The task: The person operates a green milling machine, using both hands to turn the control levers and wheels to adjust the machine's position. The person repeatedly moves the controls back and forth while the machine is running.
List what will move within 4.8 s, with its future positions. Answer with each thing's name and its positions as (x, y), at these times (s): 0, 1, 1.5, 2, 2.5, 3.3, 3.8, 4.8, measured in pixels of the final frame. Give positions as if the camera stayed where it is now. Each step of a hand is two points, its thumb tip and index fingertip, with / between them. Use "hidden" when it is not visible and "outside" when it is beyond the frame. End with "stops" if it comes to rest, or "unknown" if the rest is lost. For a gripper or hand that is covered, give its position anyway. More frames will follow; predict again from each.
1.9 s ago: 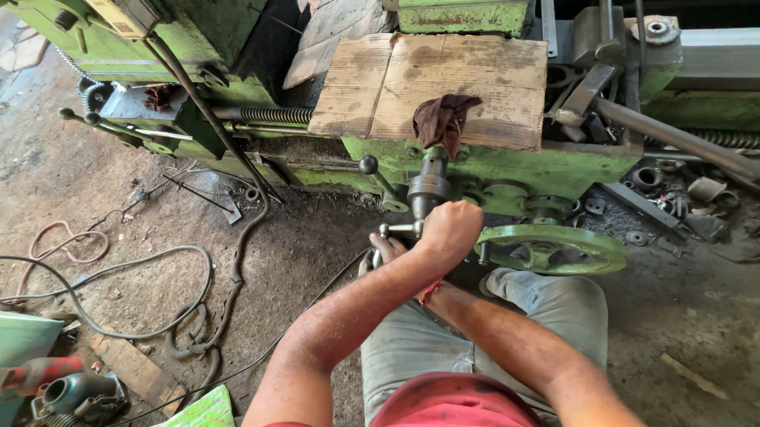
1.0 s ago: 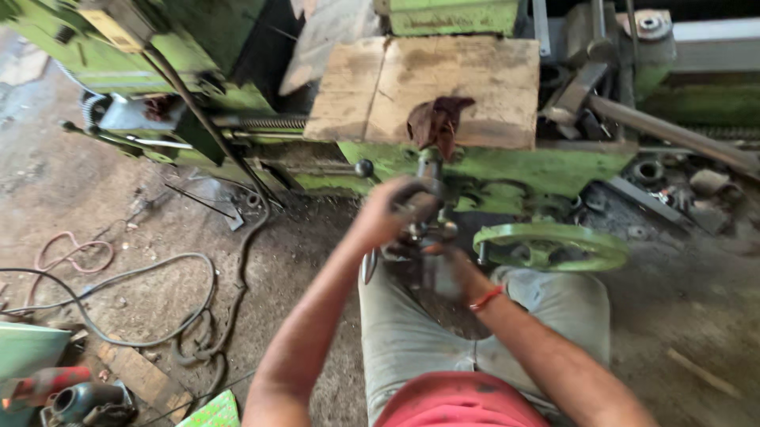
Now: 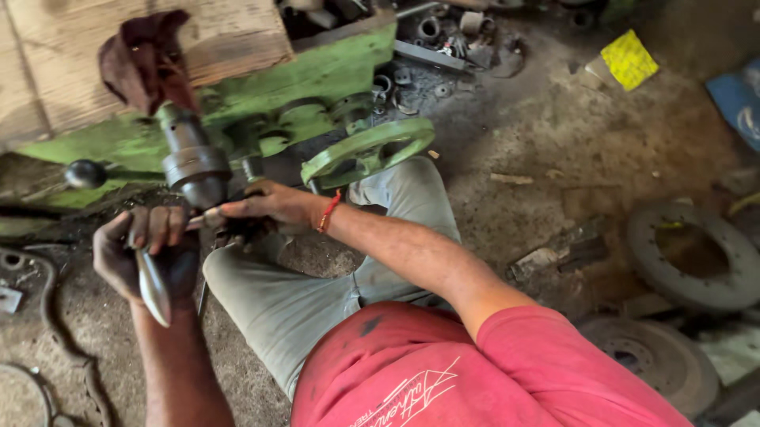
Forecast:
steel ball crank handle: (190, 223) (223, 236) (227, 228) (229, 226) (237, 220) (234, 221) (235, 228) (228, 229)
left hand: (116, 217)/(127, 248) (179, 198)/(197, 211) (202, 189)/(219, 214) (173, 211)/(169, 197) (208, 223)/(206, 210) (201, 228)/(210, 217) (212, 228)/(182, 212) (229, 217)/(180, 207)
right hand: (229, 208)/(219, 219) (254, 213)/(230, 230) (249, 218)/(242, 222) (195, 232)/(215, 234) (234, 234)/(216, 237) (278, 233)/(228, 235) (280, 238)/(230, 229) (251, 228)/(254, 221)

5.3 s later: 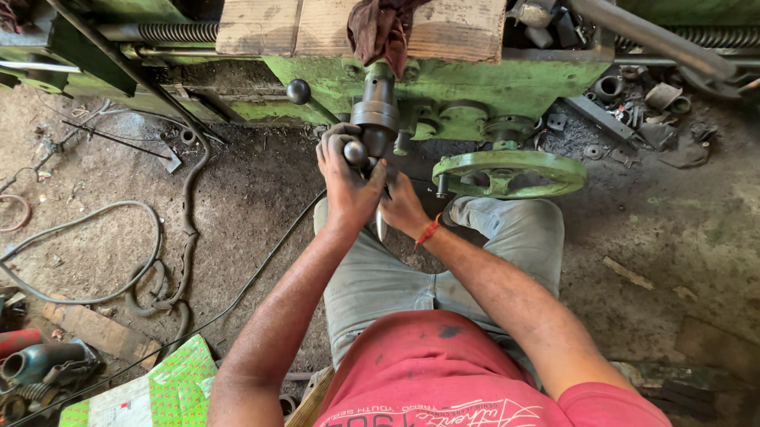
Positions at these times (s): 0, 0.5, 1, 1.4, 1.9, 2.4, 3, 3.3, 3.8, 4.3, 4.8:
steel ball crank handle: (369, 172) (367, 167) (371, 163) (363, 161) (364, 175) (356, 166) (353, 164) (355, 160) (346, 161) stops
left hand: (379, 165)/(356, 145) (376, 165)/(357, 138) (373, 170)/(360, 131) (372, 174)/(358, 137) (366, 166)/(372, 163) (366, 165)/(350, 158) (372, 166)/(343, 158) (376, 163)/(329, 160) (291, 129)/(312, 127) (294, 128)/(300, 149) (323, 121)/(330, 147)
right hand: (374, 188)/(366, 171) (352, 185)/(356, 166) (349, 173)/(353, 157) (356, 197)/(351, 169) (361, 152)/(359, 163) (372, 157)/(358, 162) (382, 160)/(362, 167) (389, 158)/(360, 160) (378, 149)/(372, 157) (379, 152)/(367, 155) (388, 156)/(366, 160)

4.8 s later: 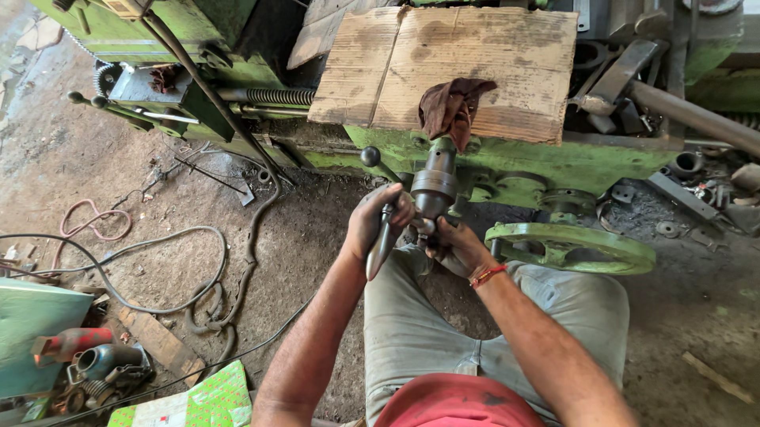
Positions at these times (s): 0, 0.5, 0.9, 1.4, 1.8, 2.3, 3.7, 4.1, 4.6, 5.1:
steel ball crank handle: (406, 222) (406, 227) (414, 226) (411, 219) (429, 221) (441, 226) (437, 226) (432, 230) (426, 239) (425, 229)
left hand: (393, 186)/(395, 208) (414, 181)/(418, 200) (430, 180)/(432, 200) (374, 188)/(388, 184) (395, 188)/(401, 180) (422, 217)/(424, 213) (444, 230)/(402, 220) (402, 204)/(404, 200) (404, 186)/(405, 215) (436, 192)/(431, 208)
right hand: (444, 219)/(423, 219) (440, 219)/(417, 220) (433, 217)/(420, 216) (401, 215)/(397, 218) (423, 221)/(413, 227) (434, 226)/(419, 222) (455, 253)/(432, 229) (455, 256)/(423, 230) (438, 254)/(417, 240) (416, 238)/(421, 229)

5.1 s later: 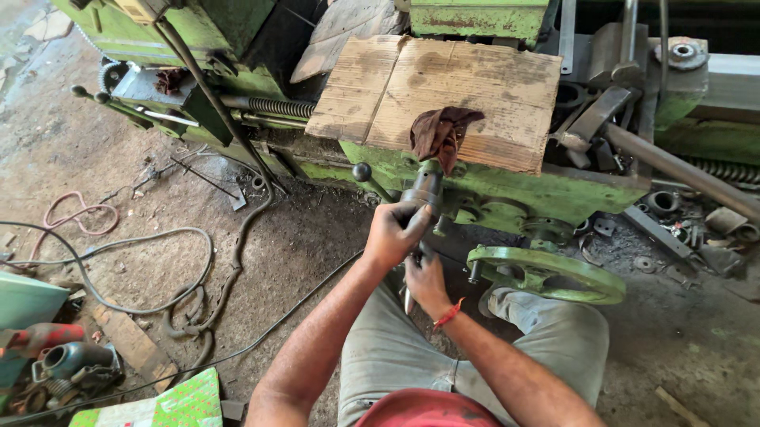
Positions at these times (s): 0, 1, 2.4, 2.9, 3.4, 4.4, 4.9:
steel ball crank handle: (416, 244) (415, 239) (406, 244) (398, 232) (398, 239) (392, 227) (411, 230)
left hand: (429, 209)/(423, 224) (457, 221)/(446, 227) (398, 233)/(381, 239) (391, 223)/(383, 239) (392, 227)/(366, 234) (414, 211)/(397, 220) (415, 208)/(419, 224)
right hand: (407, 253)/(412, 244) (373, 253)/(380, 246) (426, 242)/(413, 233) (437, 241)/(416, 230) (402, 220)/(408, 230) (400, 194)/(396, 214) (409, 199)/(414, 232)

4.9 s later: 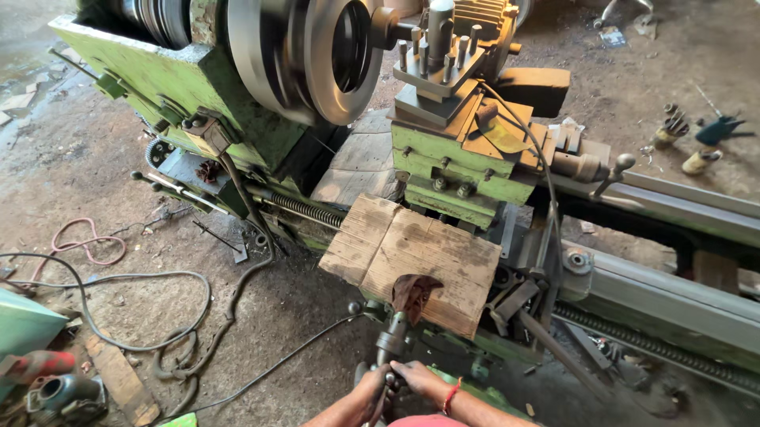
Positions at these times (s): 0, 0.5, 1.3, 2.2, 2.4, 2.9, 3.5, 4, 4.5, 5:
steel ball crank handle: (387, 381) (376, 368) (383, 372) (376, 368) (377, 370) (378, 374) (376, 378) (377, 381) (375, 387) (363, 397)
green spoked handwheel: (479, 395) (479, 395) (479, 395) (463, 388) (460, 385) (463, 390) (464, 393) (462, 397) stops
left hand: (392, 363)/(393, 377) (388, 359)/(389, 370) (399, 373)/(398, 385) (405, 370)/(396, 388) (410, 373)/(397, 384) (412, 379)/(399, 382) (407, 380)/(399, 390) (400, 382)/(393, 383) (393, 380)/(382, 380) (371, 371)/(380, 379)
right hand: (390, 361)/(389, 381) (392, 363)/(394, 377) (404, 375)/(402, 383) (456, 394)/(461, 381) (455, 393)/(459, 375) (453, 394)/(459, 377) (452, 396)/(459, 380) (454, 400)/(460, 383) (452, 401)/(459, 386) (446, 398)/(451, 391)

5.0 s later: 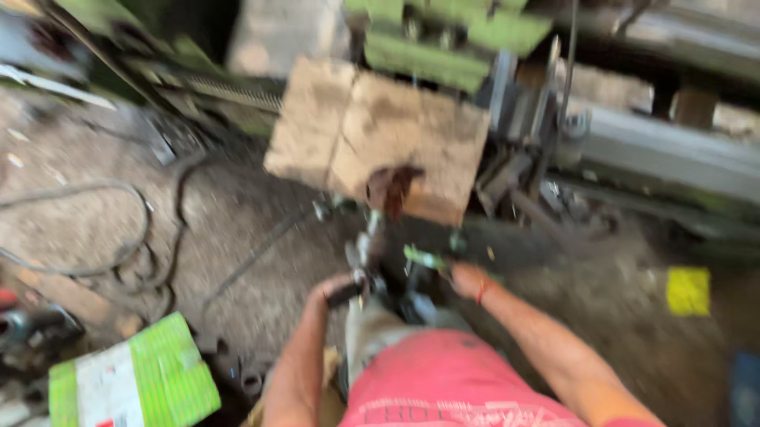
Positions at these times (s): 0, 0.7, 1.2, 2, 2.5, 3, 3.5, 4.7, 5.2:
steel ball crank handle: (356, 288) (368, 277) (371, 273) (346, 257) (341, 254) (335, 256) (349, 268) (343, 263) hidden
green spoked handwheel: (448, 267) (443, 266) (453, 266) (446, 253) (447, 254) (443, 256) (445, 272) (444, 257) (440, 230)
left hand: (360, 263)/(370, 268) (371, 271)/(377, 275) (376, 273)/(369, 260) (358, 262)/(345, 260) (353, 260)/(329, 254) (338, 261)/(313, 254) (347, 268)/(329, 275) (336, 262)/(322, 275) unknown
right hand: (439, 272)/(442, 263) (439, 274)/(444, 258) (443, 268)/(447, 257) (421, 257)/(431, 260) (419, 256)/(423, 246) (414, 256)/(421, 255) (430, 275)/(431, 275) (415, 260)/(425, 260) (401, 230)/(408, 229)

